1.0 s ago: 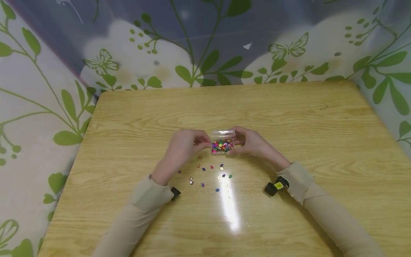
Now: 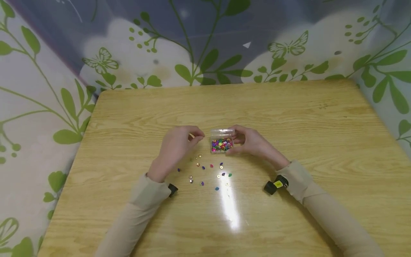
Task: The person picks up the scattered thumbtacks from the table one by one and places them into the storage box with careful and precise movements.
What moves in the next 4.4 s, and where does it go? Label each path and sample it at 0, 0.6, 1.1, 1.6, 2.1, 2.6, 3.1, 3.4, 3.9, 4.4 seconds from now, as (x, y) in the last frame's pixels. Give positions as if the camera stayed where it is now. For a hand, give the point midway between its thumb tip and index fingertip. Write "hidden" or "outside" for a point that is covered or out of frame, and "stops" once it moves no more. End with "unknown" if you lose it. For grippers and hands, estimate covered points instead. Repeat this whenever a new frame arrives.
dark blue thumbtack: (179, 170) (180, 170) (181, 171) (183, 161) (193, 150) (213, 141) hidden hidden hidden hidden
gold thumbtack: (200, 156) (200, 156) (200, 156) (200, 156) (200, 156) (200, 156) (200, 156) (200, 156) (201, 156) (201, 147)
left hand: (204, 138) (181, 167) (181, 168) (181, 160) (192, 149) (213, 142) (217, 142) (209, 140) (201, 154) (200, 147)

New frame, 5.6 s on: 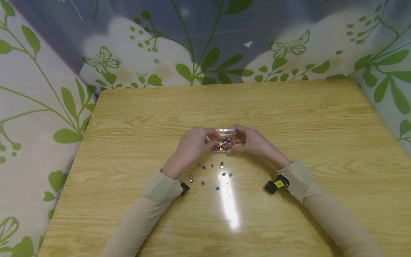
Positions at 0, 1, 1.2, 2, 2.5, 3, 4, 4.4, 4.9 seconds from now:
yellow-green thumbtack: hidden (198, 157) (198, 152) (220, 144) hidden hidden hidden hidden hidden
light green thumbtack: hidden hidden hidden hidden hidden hidden (197, 149) (208, 143) (215, 137)
left hand: (219, 141) (198, 155) (199, 151) (221, 144) (226, 141) (212, 139) (197, 148) (208, 144) (216, 138)

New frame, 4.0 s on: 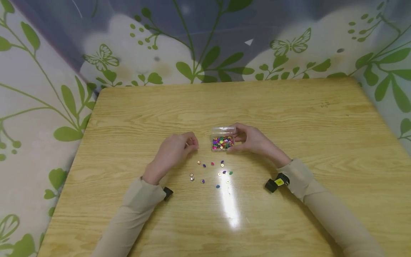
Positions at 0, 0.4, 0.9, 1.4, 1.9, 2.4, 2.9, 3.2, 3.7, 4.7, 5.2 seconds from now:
light green thumbtack: (197, 147) (209, 142) (216, 136) hidden hidden hidden hidden hidden hidden hidden hidden
orange thumbtack: (198, 163) (198, 163) (198, 163) (198, 163) (198, 163) (201, 164) (202, 148) (210, 141) (214, 136) hidden hidden
left hand: (198, 146) (209, 142) (216, 137) (215, 136) (202, 151) (201, 162) (202, 148) (209, 142) (214, 137) (199, 150) (192, 174)

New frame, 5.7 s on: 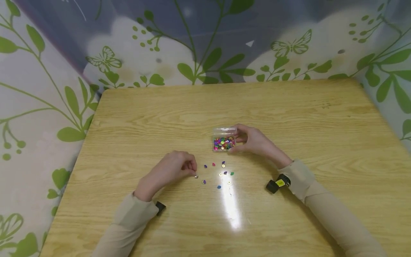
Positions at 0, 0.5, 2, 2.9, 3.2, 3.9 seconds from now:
silver thumbtack: (195, 173) (198, 151) (216, 140) hidden hidden hidden
silver thumbtack: (196, 176) (196, 176) (196, 176) (197, 177) (197, 177) (196, 159)
left hand: (196, 171) (199, 151) (216, 141) (197, 172) (198, 175) (197, 159)

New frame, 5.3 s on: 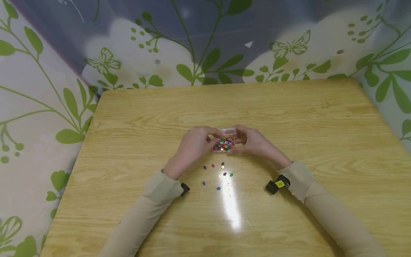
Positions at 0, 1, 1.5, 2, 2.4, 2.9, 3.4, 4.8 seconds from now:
blue thumbtack: (205, 168) (207, 168) (207, 162) (211, 148) (225, 140) hidden hidden hidden
purple thumbtack: (204, 183) (204, 183) (204, 183) (204, 183) (204, 183) (204, 183) (204, 183) (206, 173)
left hand: (220, 139) (208, 167) (208, 159) (213, 149) (224, 141) (225, 138) (215, 143) (206, 170)

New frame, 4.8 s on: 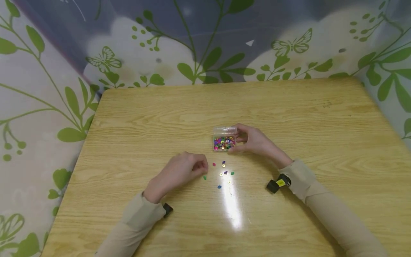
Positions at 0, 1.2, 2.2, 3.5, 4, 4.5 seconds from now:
purple thumbtack: (207, 171) (210, 154) (223, 135) hidden hidden hidden
green thumbtack: (205, 178) (205, 178) (205, 178) (207, 179) (207, 166) (217, 142)
left hand: (207, 169) (210, 153) (223, 135) (208, 178) (207, 164) (217, 141)

